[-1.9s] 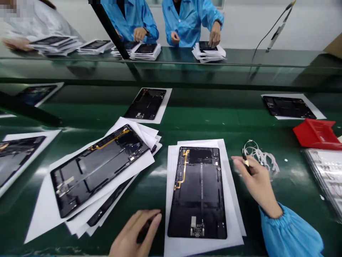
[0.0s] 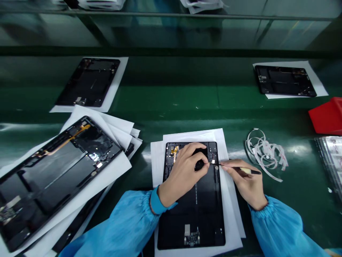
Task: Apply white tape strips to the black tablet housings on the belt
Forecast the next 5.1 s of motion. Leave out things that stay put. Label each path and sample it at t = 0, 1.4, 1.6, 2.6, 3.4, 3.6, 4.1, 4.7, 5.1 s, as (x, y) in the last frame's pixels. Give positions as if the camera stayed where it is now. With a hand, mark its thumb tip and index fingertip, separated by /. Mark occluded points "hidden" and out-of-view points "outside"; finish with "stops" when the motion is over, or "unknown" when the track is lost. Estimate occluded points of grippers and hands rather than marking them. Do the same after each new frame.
black tweezers: (242, 169) hidden outside (256, 193) (222, 203) (215, 189) (211, 178) (208, 177) (207, 176)
white tape strip: hidden (197, 240) (196, 232) (222, 181) hidden hidden hidden hidden hidden
dark ribbon cable: (196, 201) outside (197, 254) hidden (197, 212) (196, 204) (198, 196) stops
left hand: (205, 163)/(207, 166) outside/(205, 252) (197, 250)/(203, 247) unknown

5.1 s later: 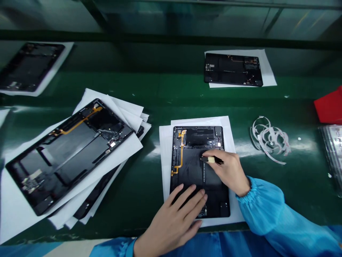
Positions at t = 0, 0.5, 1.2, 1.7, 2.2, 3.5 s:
black tweezers: (213, 159) (213, 158) (212, 156) (212, 156) (222, 155) (225, 161)
dark ribbon cable: (204, 175) (204, 173) (203, 172) (203, 171) (204, 164) (204, 164)
left hand: (204, 220)/(207, 198) (203, 217)/(207, 198) (203, 218)/(207, 197) (205, 223)/(206, 197) (207, 181)/(205, 153) (195, 154)/(192, 147)
right hand: (211, 159)/(201, 156) (211, 155)/(204, 157) (211, 154)/(203, 155) (210, 154)/(202, 153) (216, 145)/(215, 144) (220, 153)/(215, 150)

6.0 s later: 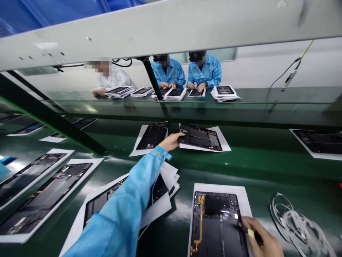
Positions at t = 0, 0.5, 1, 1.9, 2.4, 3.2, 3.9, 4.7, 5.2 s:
black tweezers: (250, 233) (258, 224) (271, 232) (271, 235) (271, 233) (271, 237) (227, 220) outside outside
black tablet housing on white paper: (200, 138) (210, 234) outside stops
dark ribbon cable: hidden (215, 240) outside outside outside outside outside outside outside
left hand: (188, 133)/(188, 134) outside outside (234, 225)/(235, 229) (233, 227)/(235, 232) (233, 226)/(235, 227) outside outside outside
right hand: (248, 231)/(243, 223) (239, 217)/(234, 214) (260, 230)/(257, 227) (252, 228)/(252, 230) (250, 225)/(251, 228) (253, 230)/(253, 231) (226, 223)/(224, 219) outside outside

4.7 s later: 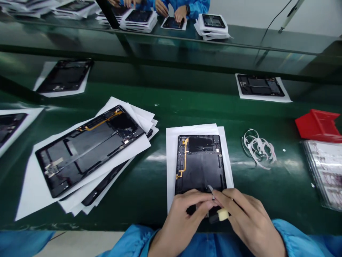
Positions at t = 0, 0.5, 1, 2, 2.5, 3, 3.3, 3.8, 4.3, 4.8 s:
black tweezers: (219, 216) (219, 220) (276, 163) (221, 160) (215, 160) (213, 161) (212, 160) (213, 158) (210, 159) (210, 159)
white tape strip: (212, 193) (207, 200) (258, 156) hidden hidden hidden hidden hidden hidden hidden
dark ribbon cable: (213, 203) (198, 209) (206, 227) (207, 178) (206, 177) (206, 177) (206, 176) (206, 173) stops
left hand: (212, 200)/(220, 205) (191, 222)/(197, 216) (199, 237)/(210, 234) (202, 243)/(206, 206) (203, 235)/(206, 208) (206, 233)/(207, 207) (208, 228)/(205, 203) stops
right hand: (231, 208)/(213, 194) (233, 200)/(212, 193) (268, 163)/(261, 156) (208, 162)/(207, 163) (207, 160)/(203, 159) (208, 160)/(202, 159) (207, 160)/(201, 158) (210, 157)/(205, 158) (213, 159)/(204, 157) (212, 159)/(203, 157)

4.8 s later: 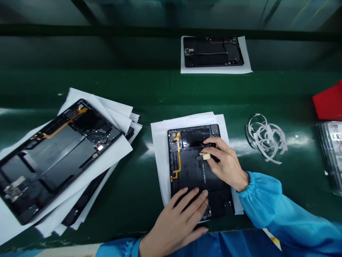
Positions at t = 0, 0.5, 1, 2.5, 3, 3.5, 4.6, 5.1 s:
black tweezers: (208, 156) (217, 156) (231, 173) hidden (247, 149) (253, 148) (238, 149) (238, 148)
black tablet housing on white paper: (213, 51) (213, 51) (213, 51) (183, 50) (190, 149) (193, 180) stops
left hand: (210, 228)/(207, 203) (206, 203)/(203, 169) (160, 181)/(158, 179) (160, 40)/(157, 42) (192, 192)/(191, 165) outside/(220, 256) (207, 144)/(208, 147) (202, 148)/(204, 150)
right hand: (211, 156)/(200, 154) (212, 147)/(207, 141) (222, 164)/(227, 164) unknown

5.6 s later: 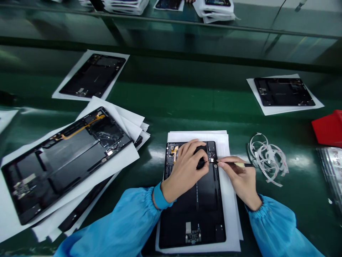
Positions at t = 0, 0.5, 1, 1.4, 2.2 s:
black tweezers: (236, 163) (240, 167) (236, 155) (201, 158) (200, 157)
left hand: (204, 161)/(206, 163) (204, 161)/(206, 163) (193, 160)/(197, 151) (186, 225)/(192, 224) (196, 249)/(206, 245)
right hand: (220, 162)/(220, 163) (225, 166)/(224, 166) (226, 157)/(217, 153) (198, 164)/(197, 162) (197, 161)/(197, 160)

